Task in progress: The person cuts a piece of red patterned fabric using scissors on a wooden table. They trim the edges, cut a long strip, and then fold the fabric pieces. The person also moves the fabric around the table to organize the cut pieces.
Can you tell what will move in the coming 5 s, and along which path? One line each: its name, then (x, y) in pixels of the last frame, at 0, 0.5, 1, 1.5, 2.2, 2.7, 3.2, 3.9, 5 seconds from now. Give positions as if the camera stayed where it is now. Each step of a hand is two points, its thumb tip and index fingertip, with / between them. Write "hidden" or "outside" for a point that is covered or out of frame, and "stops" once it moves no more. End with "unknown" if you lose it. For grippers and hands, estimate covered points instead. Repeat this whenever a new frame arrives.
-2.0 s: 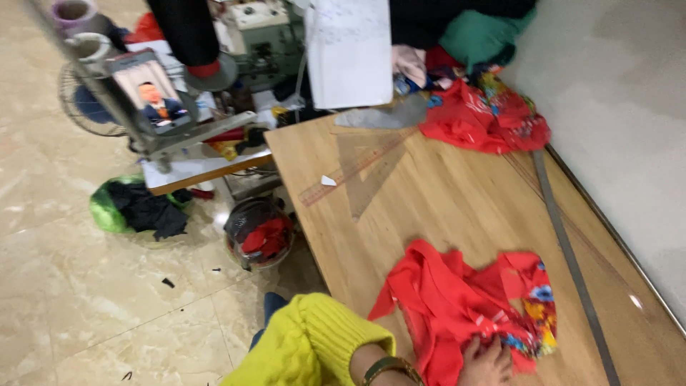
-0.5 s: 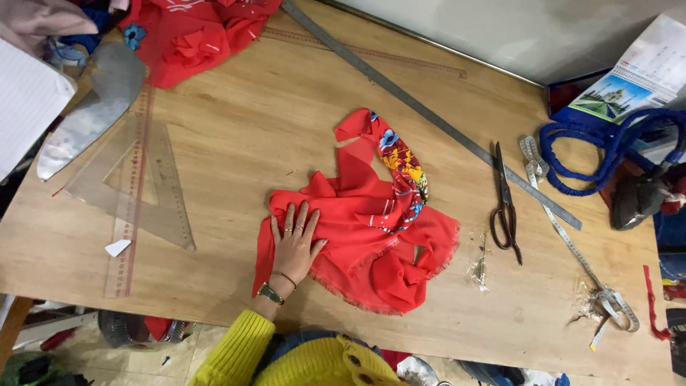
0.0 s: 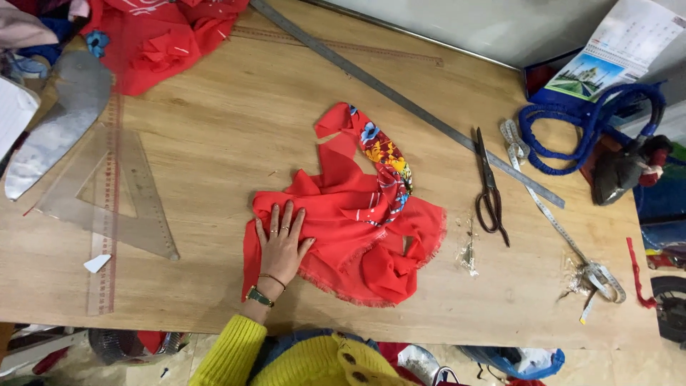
large red floral fabric piece: (345, 217) (347, 216) (336, 214) (337, 187) (343, 240) (350, 213) (356, 78) (337, 219) (330, 134)
left hand: (313, 238)/(304, 209) (348, 248)/(336, 214) (258, 150)/(257, 146) (303, 197)/(295, 174) (333, 242)/(332, 227) (250, 213)/(247, 209) (57, 81)/(64, 40) (296, 201)/(294, 182) unknown

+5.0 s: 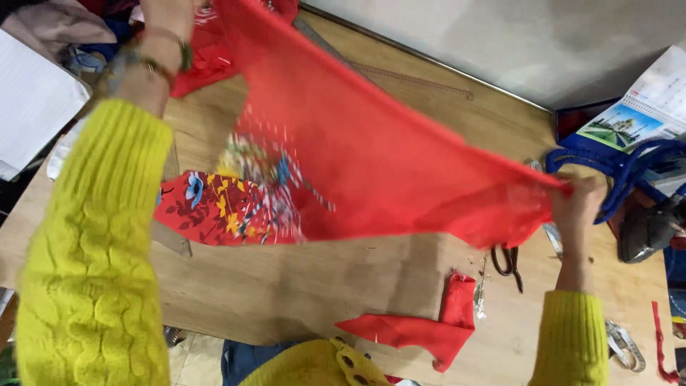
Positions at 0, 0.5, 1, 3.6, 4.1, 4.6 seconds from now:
large red floral fabric piece: (354, 155) (334, 99) (332, 180) (345, 172) (353, 182) (284, 191)
right hand: (557, 188)/(556, 171) (639, 207)/(647, 189) (479, 294)/(506, 273) (603, 312)/(600, 315) (647, 247)/(647, 243) (351, 105)/(354, 114)

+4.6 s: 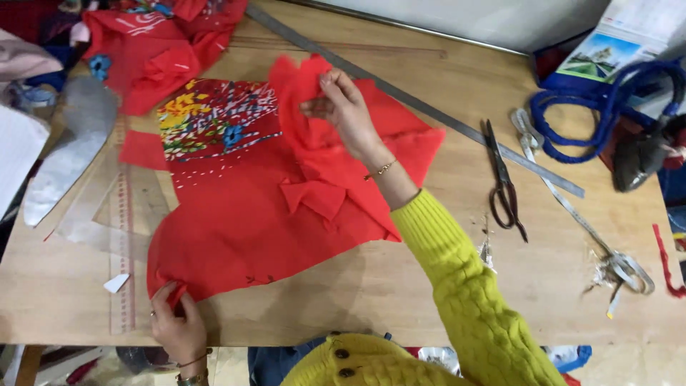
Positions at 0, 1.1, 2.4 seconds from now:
large red floral fabric piece: (273, 182) (322, 154) (380, 217)
left hand: (181, 294)/(174, 284) (420, 215)/(427, 189) (317, 226)/(318, 220)
right hand: (323, 79)/(328, 88) (429, 224)/(435, 213) (421, 250)/(430, 227)

